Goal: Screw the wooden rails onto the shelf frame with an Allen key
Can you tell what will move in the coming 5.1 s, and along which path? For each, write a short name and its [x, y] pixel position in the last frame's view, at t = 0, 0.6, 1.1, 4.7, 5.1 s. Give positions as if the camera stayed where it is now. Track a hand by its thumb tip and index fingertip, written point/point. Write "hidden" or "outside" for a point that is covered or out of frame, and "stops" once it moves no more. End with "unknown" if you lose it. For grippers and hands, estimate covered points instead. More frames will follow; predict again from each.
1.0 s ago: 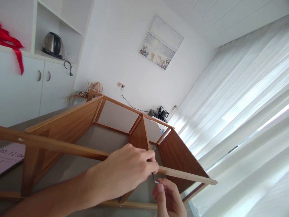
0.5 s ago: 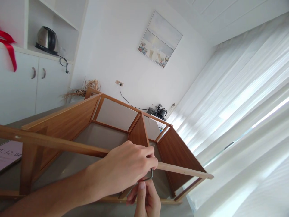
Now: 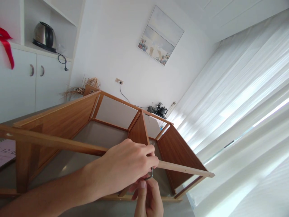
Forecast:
left hand: [147, 168]/[145, 171] [151, 165]/[150, 168] [150, 165]/[149, 164] unknown
right hand: [143, 182]/[138, 178] [151, 188]/[148, 181] [150, 185]/[148, 176] [155, 187]/[152, 182] [157, 184]/[153, 179]

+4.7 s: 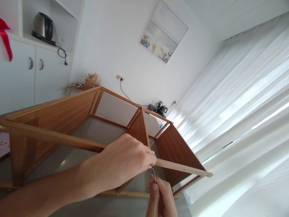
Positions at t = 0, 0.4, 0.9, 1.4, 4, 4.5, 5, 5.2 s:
right hand: [153, 185]/[150, 180] [155, 182]/[152, 177] [161, 181]/[157, 173] [161, 181]/[158, 173] [159, 183]/[154, 175] [163, 181]/[158, 172] [143, 179]/[141, 176] [141, 179]/[135, 182]

